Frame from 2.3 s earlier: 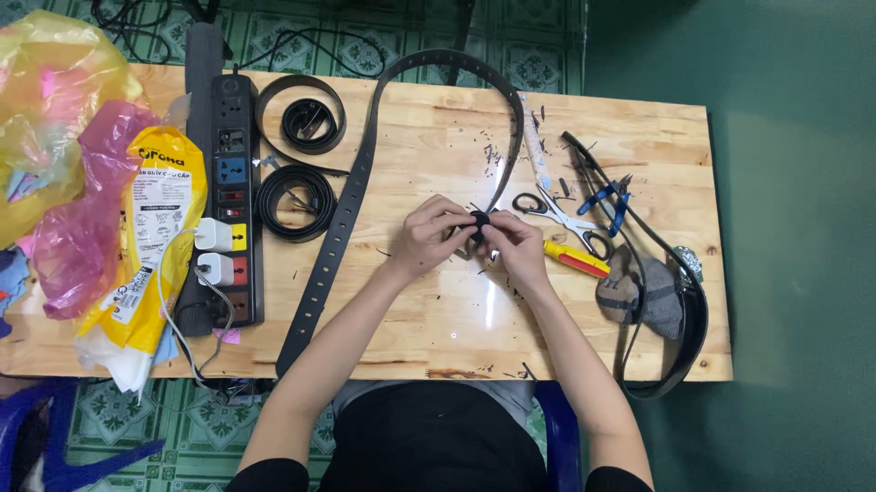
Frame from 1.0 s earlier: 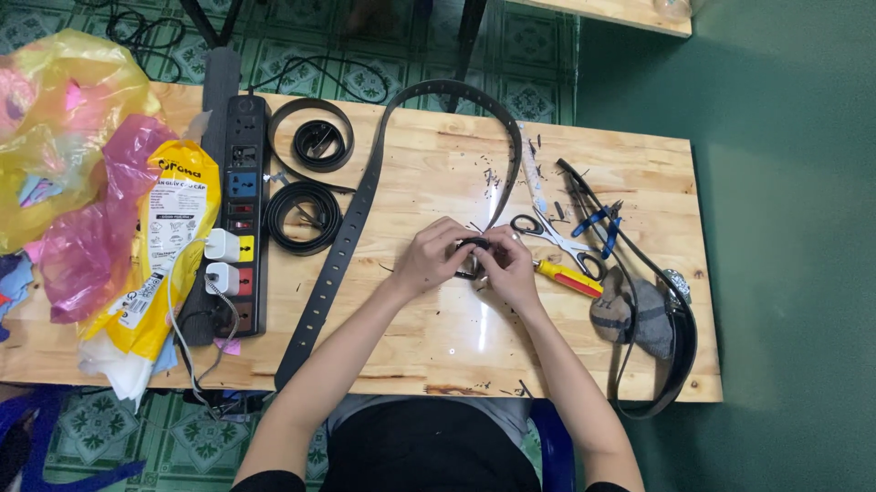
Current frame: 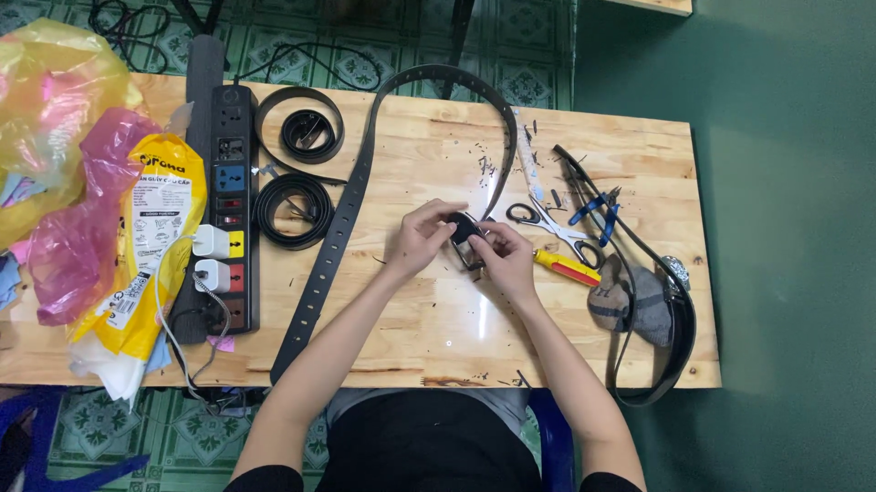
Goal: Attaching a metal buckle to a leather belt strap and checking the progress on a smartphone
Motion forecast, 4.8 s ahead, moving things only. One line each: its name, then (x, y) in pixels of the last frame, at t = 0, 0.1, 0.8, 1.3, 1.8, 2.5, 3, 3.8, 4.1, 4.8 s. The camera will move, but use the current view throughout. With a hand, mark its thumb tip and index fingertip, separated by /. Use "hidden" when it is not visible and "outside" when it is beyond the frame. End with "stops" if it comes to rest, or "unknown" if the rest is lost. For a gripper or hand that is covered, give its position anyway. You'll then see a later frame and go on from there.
metal buckle with black leather tab: (468, 243) (471, 243) (473, 224) (475, 219) (451, 222) (456, 224) stops
left hand: (457, 223)/(465, 207) (454, 228)/(466, 222) (451, 213)/(455, 204) (459, 219)/(456, 197) (449, 214)/(443, 187) (449, 212)/(446, 188) (448, 214)/(445, 193) (462, 231)/(450, 201) (458, 230)/(446, 199) (457, 224)/(442, 199)
right hand: (472, 237)/(477, 223) (476, 235)/(480, 220) (490, 231)/(498, 206) (496, 230)/(501, 209) (492, 226)/(492, 224) (467, 244)/(472, 221) (472, 243)/(479, 216) (489, 238)/(485, 218) (484, 247)/(480, 219) (482, 246)/(477, 218)

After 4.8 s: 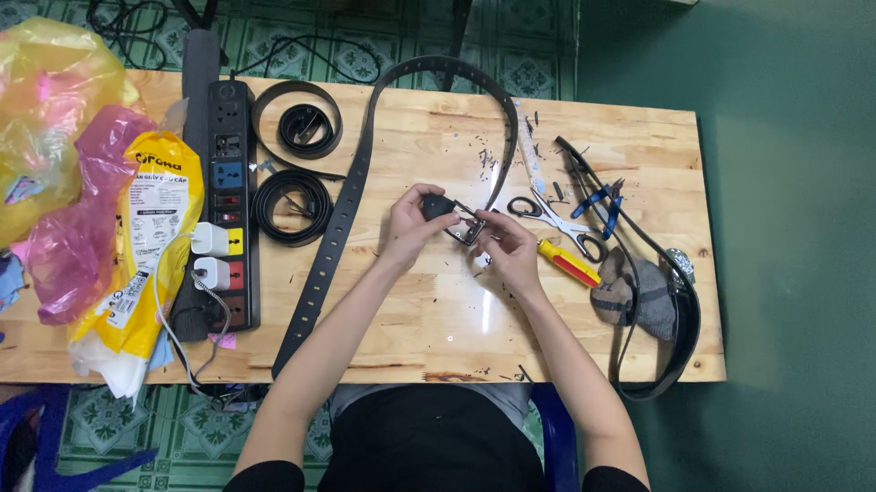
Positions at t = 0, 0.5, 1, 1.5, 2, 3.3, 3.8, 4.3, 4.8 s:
left hand: (457, 219)/(442, 193) (458, 215)/(441, 191) (459, 218)/(445, 192) (462, 235)/(454, 203) (461, 224)/(445, 208) (471, 240)/(471, 209) (463, 231)/(464, 208) (467, 238)/(465, 210) (463, 229)/(466, 210)
right hand: (483, 241)/(478, 212) (476, 237)/(478, 213) (477, 234)/(484, 211) (484, 230)/(487, 207) (475, 239)/(476, 217) (499, 219)/(490, 209) (513, 214)/(504, 206) (489, 228)/(488, 206) (485, 242)/(481, 211)

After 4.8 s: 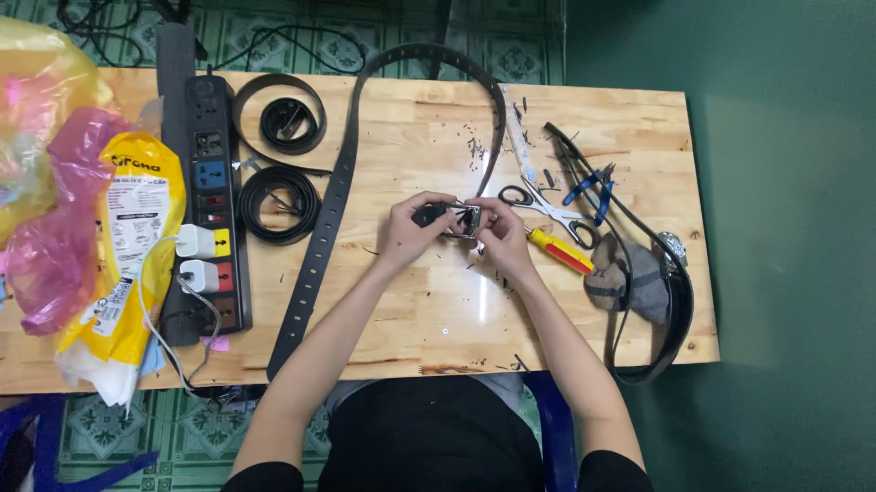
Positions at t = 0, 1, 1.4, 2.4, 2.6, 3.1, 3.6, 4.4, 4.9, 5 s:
metal buckle with black leather tab: (456, 219) (449, 220) (448, 225) (412, 257) stops
black smartphone: hidden hidden hidden hidden hidden hidden (150, 465) (445, 226) (453, 218) (454, 219)
left hand: (452, 220)/(455, 201) (447, 221)/(442, 204) (451, 237)/(451, 206) (207, 317)/(223, 330) (231, 301)/(203, 292) (186, 403)/(172, 391) (191, 483)/(135, 482) (443, 295)/(421, 229) (439, 255)/(435, 210) (439, 260)/(436, 211)
right hand: (476, 233)/(470, 201) (470, 230)/(470, 202) (473, 223)/(471, 198) (598, 293)/(570, 282) (556, 344)/(554, 328) unknown

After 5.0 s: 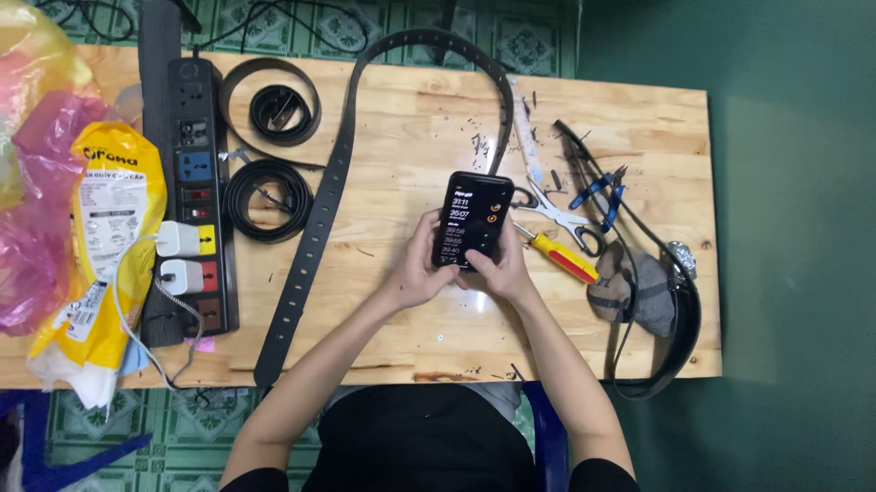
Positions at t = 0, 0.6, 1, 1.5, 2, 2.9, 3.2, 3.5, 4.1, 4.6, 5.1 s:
left hand: (455, 264)/(454, 212) (460, 261)/(457, 214) (479, 288)/(471, 224) (460, 270)/(452, 206) (449, 259)/(455, 202) (441, 245)/(453, 209) (444, 247)/(454, 210) (447, 250)/(457, 207) (454, 258)/(460, 210) stops
right hand: (473, 250)/(484, 204) (475, 246)/(481, 216) (476, 234)/(486, 224) (489, 262)/(481, 202) (481, 257)/(482, 201) (481, 255)/(486, 205) (482, 242)/(486, 203) (483, 239)/(484, 203) (490, 237)/(484, 206) (492, 257)/(486, 209) (489, 258)/(483, 207)

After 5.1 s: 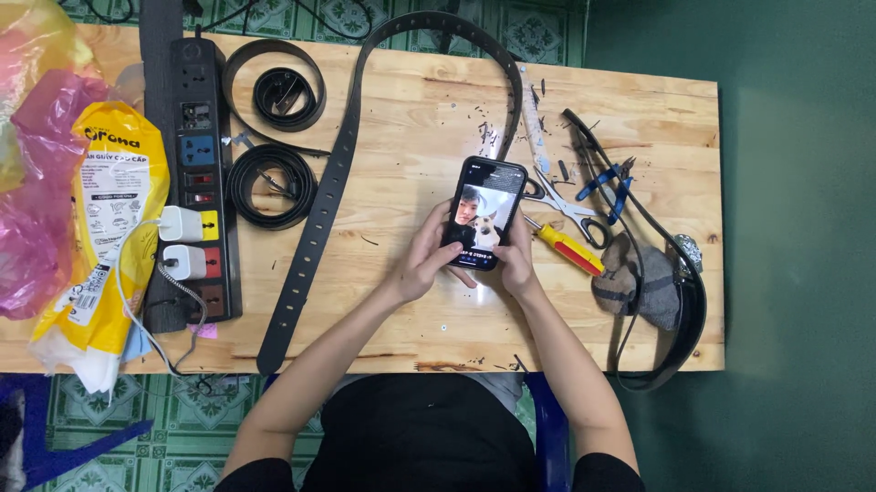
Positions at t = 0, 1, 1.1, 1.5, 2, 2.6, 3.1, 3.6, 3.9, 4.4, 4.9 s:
black smartphone: (483, 213) outside outside outside outside outside outside outside outside outside outside
left hand: (458, 246)/(465, 199) outside outside outside outside outside outside outside outside outside outside
right hand: (497, 248)/(492, 196) (516, 238)/(491, 207) (511, 239)/(491, 205) (500, 240)/(486, 204) (492, 241)/(480, 206) (497, 237)/(474, 209) (486, 241)/(468, 211) (480, 242)/(467, 212) (480, 244)/(468, 212) stops

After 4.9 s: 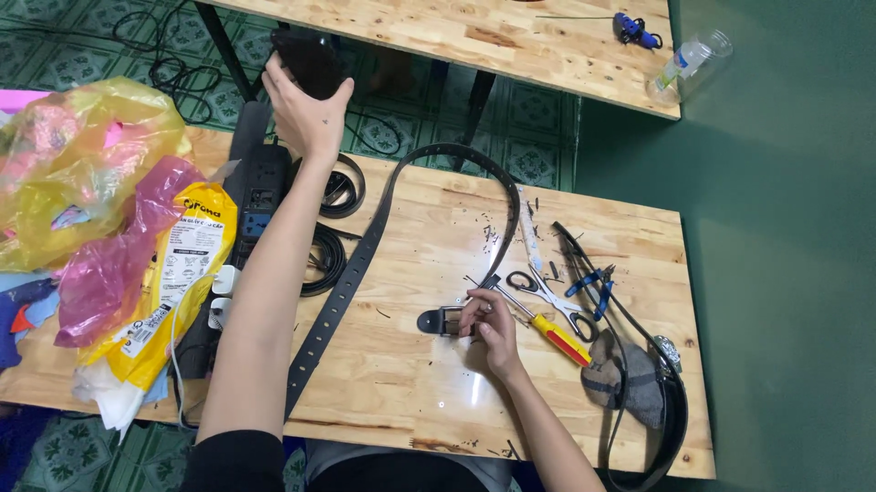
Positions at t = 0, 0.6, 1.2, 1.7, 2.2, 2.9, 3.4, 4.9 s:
black smartphone: (309, 63) (305, 62) (449, 204) (449, 205) (457, 220) (466, 236) (471, 249) (461, 251)
left hand: (349, 79)/(282, 60) (343, 88)/(289, 64) (438, 232)/(443, 172) (441, 229)/(445, 177) (441, 258)/(447, 193) (450, 258)/(464, 207) (443, 262)/(465, 216) (435, 263)/(469, 227)
right hand: (479, 322)/(468, 296) (474, 324)/(465, 300) (492, 323)/(476, 294) (487, 321)/(473, 295) (485, 322)/(469, 296) (486, 321)/(474, 298) (503, 325)/(513, 286) (464, 332)/(475, 276)

